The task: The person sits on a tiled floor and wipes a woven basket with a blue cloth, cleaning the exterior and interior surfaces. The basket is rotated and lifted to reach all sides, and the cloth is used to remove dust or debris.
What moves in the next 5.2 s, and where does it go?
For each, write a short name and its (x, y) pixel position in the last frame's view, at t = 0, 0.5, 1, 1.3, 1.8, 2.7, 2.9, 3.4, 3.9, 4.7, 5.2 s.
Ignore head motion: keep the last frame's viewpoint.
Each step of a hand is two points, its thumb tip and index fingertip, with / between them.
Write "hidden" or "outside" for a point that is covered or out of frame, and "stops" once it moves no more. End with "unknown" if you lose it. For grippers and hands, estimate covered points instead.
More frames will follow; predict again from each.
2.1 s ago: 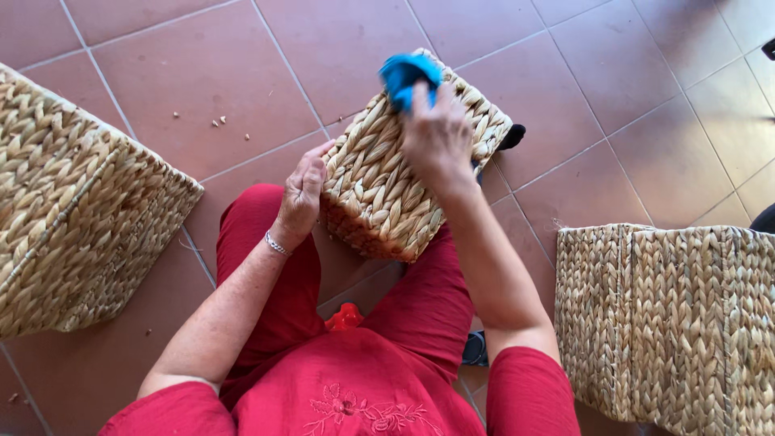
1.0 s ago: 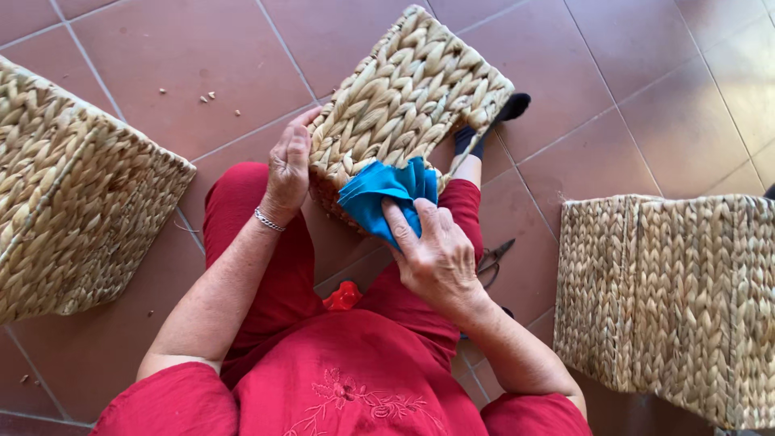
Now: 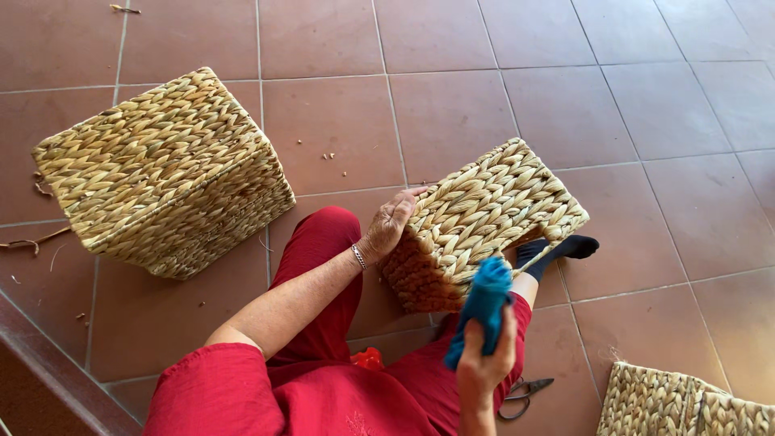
woven basket with handle cutouts: (478, 228) (469, 226) (476, 224) (474, 217) (473, 212) (414, 176) (407, 174) (397, 173) (373, 172) (377, 171) (379, 168)
blue cloth: (482, 309) (571, 237) (464, 305) (461, 324) (430, 335) (408, 277) (411, 281) (428, 291) (390, 254) (433, 291) (406, 265)
left hand: (409, 198)/(426, 190) (409, 193)/(423, 185) (410, 192)/(423, 182) (491, 283)/(499, 251) (484, 291)/(509, 260) (414, 186)/(423, 156) (402, 178)/(410, 147) (391, 175)/(395, 146) (362, 175)/(355, 142) (370, 175)/(364, 140) (384, 184)/(377, 145)
right hand: (476, 320)/(507, 302) (557, 234)/(596, 223) (444, 320)/(480, 301) (445, 333)/(482, 317) (431, 321)/(444, 306) (399, 286)/(416, 260) (402, 294)/(419, 268) (418, 290)/(438, 274) (378, 270)/(403, 241) (422, 292)/(445, 274) (392, 272)/(419, 245)

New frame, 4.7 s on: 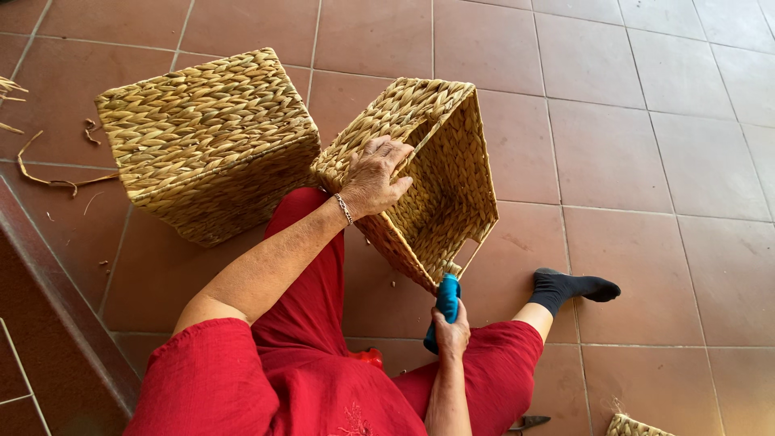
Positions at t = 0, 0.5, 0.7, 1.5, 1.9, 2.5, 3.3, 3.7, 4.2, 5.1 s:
woven basket with handle cutouts: (414, 179) (417, 177) (420, 176) (427, 197) (418, 224) (440, 231) (471, 254) (459, 268) (464, 271) (462, 275)
blue cloth: (444, 308) (424, 277) (427, 275) (512, 268) (512, 252) (509, 330) (573, 326) (544, 293) (512, 258) (529, 257)
left hand: (408, 183)/(409, 147) (420, 193)/(420, 154) (438, 195)/(433, 151) (430, 188)/(414, 195) (428, 216)/(420, 214) (404, 239)/(406, 239) (359, 242)/(363, 240) (385, 277)/(364, 236) (389, 300)/(372, 246) (385, 312)/(365, 247)
right hand: (434, 306)/(459, 293) (409, 281)/(441, 260) (415, 280)/(445, 261) (497, 275)/(533, 264) (499, 252)/(535, 243) (519, 316)/(512, 307) (561, 326)/(589, 319) (517, 296)/(545, 295) (507, 276)/(514, 255) (520, 269)/(532, 245)

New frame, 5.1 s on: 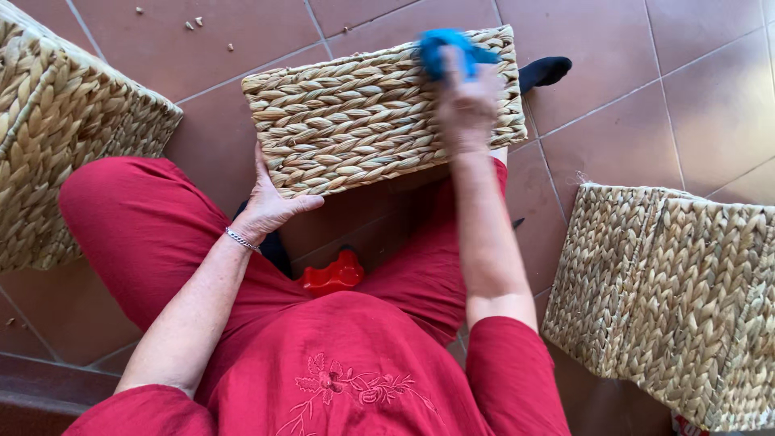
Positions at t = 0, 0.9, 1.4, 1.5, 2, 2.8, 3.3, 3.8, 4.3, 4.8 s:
woven basket with handle cutouts: (385, 115) (372, 112) (369, 113) (364, 118) (365, 105) (366, 113) (353, 94) (352, 114) (366, 119) (364, 125)
blue cloth: (451, 55) (497, 107) (520, 115) (519, 118) (514, 141) (460, 112) (504, 121) (445, 87) (248, 118) (401, 54)
left hand: (319, 201)/(258, 139) (311, 205)/(263, 140) (280, 111)/(249, 79) (274, 118)/(240, 78) (263, 145)/(241, 124) (266, 157)/(261, 135) (263, 149)/(244, 121) (248, 150)/(261, 150) (259, 166)/(267, 161) (265, 166)/(271, 162)
right hand: (446, 76)/(448, 36) (487, 126)/(503, 101) (518, 103)/(528, 84) (518, 111)/(530, 89) (517, 130)/(538, 116) (449, 124)/(466, 99) (519, 114)/(520, 98) (428, 108)/(463, 73) (275, 141)/(246, 117) (387, 54)/(399, 50)

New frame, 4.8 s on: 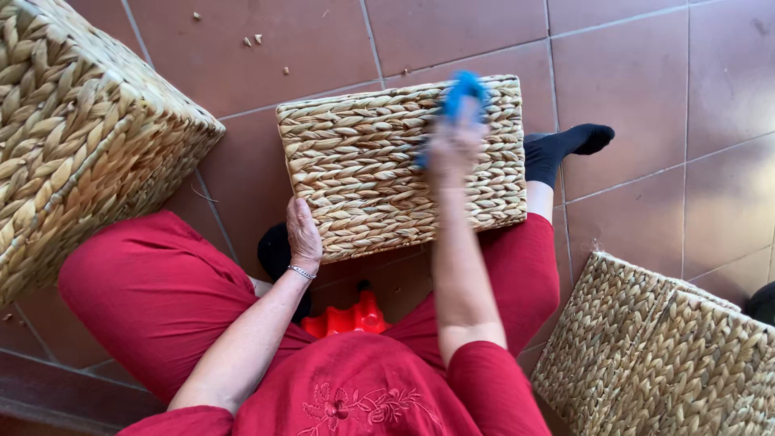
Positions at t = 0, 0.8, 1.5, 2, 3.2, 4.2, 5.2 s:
woven basket with handle cutouts: (403, 166) (388, 157) (384, 155) (384, 160) (413, 126) (450, 143) (429, 137)
blue cloth: (458, 109) (463, 164) (485, 191) (426, 203) (527, 196) (352, 148) (526, 89)
left hand: (299, 194)/(301, 185) (277, 188)/(287, 181) (273, 177)/(281, 169) (275, 179)/(284, 172) (264, 154)/(241, 134) (323, 153)/(291, 123) (330, 159)/(294, 126)
right hand: (444, 107)/(456, 104) (450, 181)/(478, 157) (464, 201)/(493, 184) (428, 228)/(433, 207) (523, 202)/(548, 178) (364, 178)/(367, 145) (518, 99)/(546, 91)

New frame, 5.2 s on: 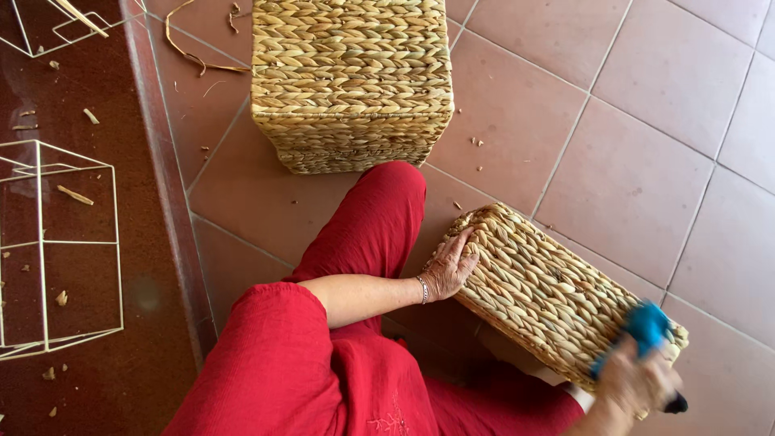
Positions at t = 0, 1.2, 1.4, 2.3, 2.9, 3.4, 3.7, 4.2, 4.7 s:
woven basket with handle cutouts: (559, 297) (541, 318) (542, 314) (536, 316) (537, 317) (542, 315) (561, 314) (567, 306) (570, 313)
blue cloth: (639, 332) (519, 298) (468, 294) (579, 290) (468, 275) (624, 405) (470, 283) (637, 373) (486, 271)
left hand: (479, 254)/(473, 220) (448, 257)/(457, 240) (439, 249)/(453, 239) (438, 255)/(446, 241) (432, 252)/(443, 240) (452, 254)/(457, 238) (463, 237)/(469, 225) (480, 246)/(472, 222) (473, 244)/(476, 222)
right hand: (629, 334)/(655, 346) (506, 315)/(529, 305) (452, 318)/(483, 303) (569, 307)/(600, 297) (462, 303)/(493, 288) (603, 402)/(648, 420) (450, 299)/(480, 282) (625, 376)/(658, 386) (470, 291)/(500, 272)

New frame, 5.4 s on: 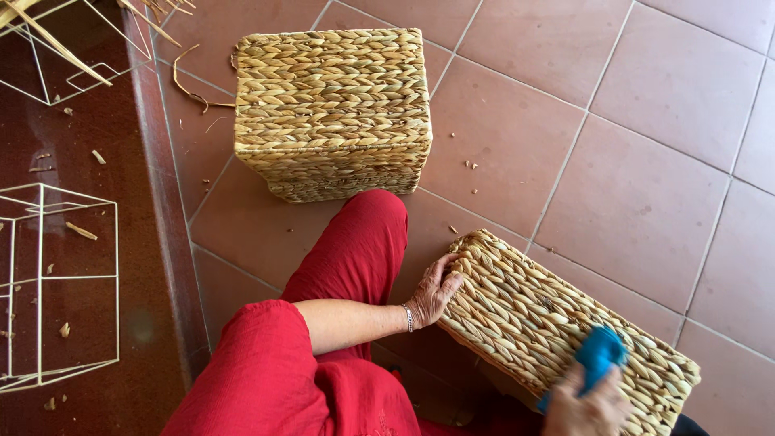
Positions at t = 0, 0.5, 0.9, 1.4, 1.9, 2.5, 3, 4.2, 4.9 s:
woven basket with handle cutouts: (566, 335) (565, 338) (564, 331) (564, 337) (564, 336) (565, 336) (563, 334) (528, 346) (546, 373)
blue cloth: (596, 357) (543, 329) (635, 386) (529, 324) (640, 394) (493, 306) (649, 403) outside outside
left hand: (460, 275)/(456, 252) (468, 268)/(462, 245) (470, 266)/(463, 243) (470, 262)/(465, 242) (471, 265)/(465, 241) (472, 265)/(467, 242) (472, 265)/(466, 241) (436, 295)/(431, 266) (453, 283)/(464, 276)
right hand: (579, 365)/(620, 373) (526, 348)/(564, 335) (617, 385)/(668, 396) (511, 343)/(547, 329) (621, 391)/(665, 409) (481, 324)/(511, 306) (633, 399)/(680, 408) outside outside

